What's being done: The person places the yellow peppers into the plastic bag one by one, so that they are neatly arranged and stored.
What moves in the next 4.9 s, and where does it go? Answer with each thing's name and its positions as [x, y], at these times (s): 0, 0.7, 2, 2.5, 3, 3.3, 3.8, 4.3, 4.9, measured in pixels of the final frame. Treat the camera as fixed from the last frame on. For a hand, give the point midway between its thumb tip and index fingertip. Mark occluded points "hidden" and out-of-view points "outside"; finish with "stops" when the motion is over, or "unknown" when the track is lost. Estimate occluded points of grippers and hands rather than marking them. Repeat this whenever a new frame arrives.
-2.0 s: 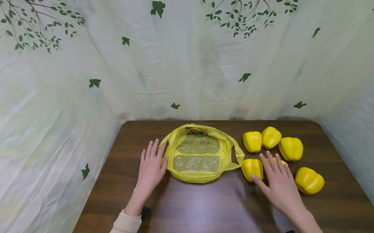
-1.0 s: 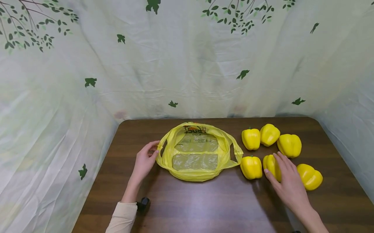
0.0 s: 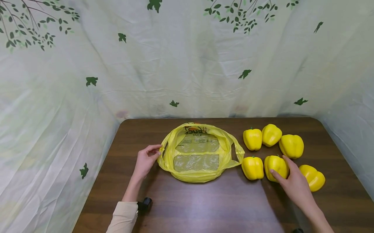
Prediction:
yellow bell pepper: [275, 168] [274, 168] [269, 154] [261, 151] [249, 149] [243, 148] [232, 147] [224, 146] [213, 146]
right hand: [269, 162] [267, 162] [263, 150] [254, 147] [242, 145] [234, 144] [223, 143] [215, 143] [205, 143]

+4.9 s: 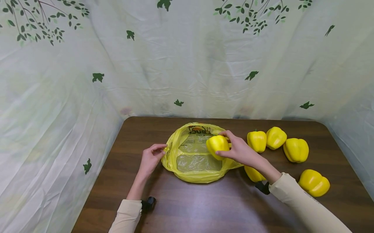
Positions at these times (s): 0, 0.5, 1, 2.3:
yellow bell pepper: [218, 147] [211, 144] [206, 142] [193, 139]
right hand: [210, 143] [202, 140] [196, 138] [184, 136]

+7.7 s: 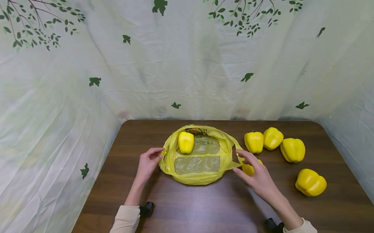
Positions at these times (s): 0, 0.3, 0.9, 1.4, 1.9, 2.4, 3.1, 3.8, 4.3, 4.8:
yellow bell pepper: [251, 169] [251, 169] [253, 171] [253, 171] [255, 173] [259, 169] [248, 163] [233, 157] [227, 154] [221, 149]
right hand: [226, 160] [236, 161] [245, 162] [245, 164] [248, 167] [252, 163] [241, 158] [226, 154] [219, 151] [213, 146]

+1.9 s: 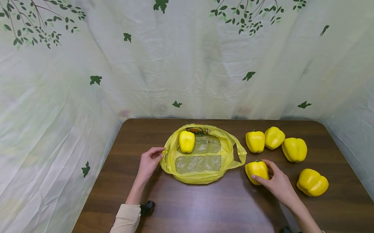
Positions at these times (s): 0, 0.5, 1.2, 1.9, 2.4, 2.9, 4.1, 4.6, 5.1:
yellow bell pepper: [257, 172] [260, 169] [249, 162] [235, 156] [228, 153] [222, 149] [213, 143] [210, 141] [207, 141]
right hand: [249, 166] [253, 163] [242, 158] [227, 153] [220, 150] [214, 146] [203, 140] [201, 138] [198, 138]

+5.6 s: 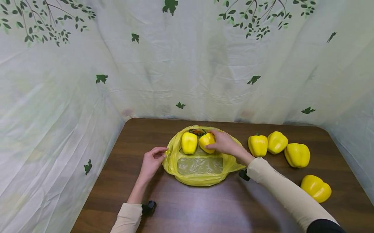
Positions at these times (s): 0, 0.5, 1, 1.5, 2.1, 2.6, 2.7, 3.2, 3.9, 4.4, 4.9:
right hand: [199, 139] [198, 138] [197, 137] [199, 138] [205, 139] [213, 141] [215, 142] [227, 145] [248, 143] [250, 140] [247, 141]

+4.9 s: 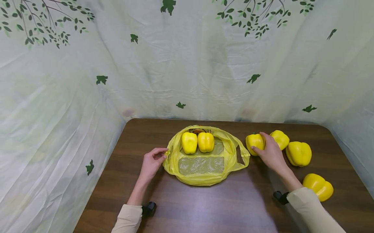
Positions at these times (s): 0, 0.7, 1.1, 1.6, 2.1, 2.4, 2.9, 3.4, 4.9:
yellow bell pepper: [255, 144] [254, 144] [254, 142] [253, 138] [246, 137] [242, 138] [235, 141] [228, 142] [223, 146]
right hand: [247, 140] [247, 141] [248, 140] [246, 136] [241, 134] [236, 135] [229, 138] [223, 139] [215, 142]

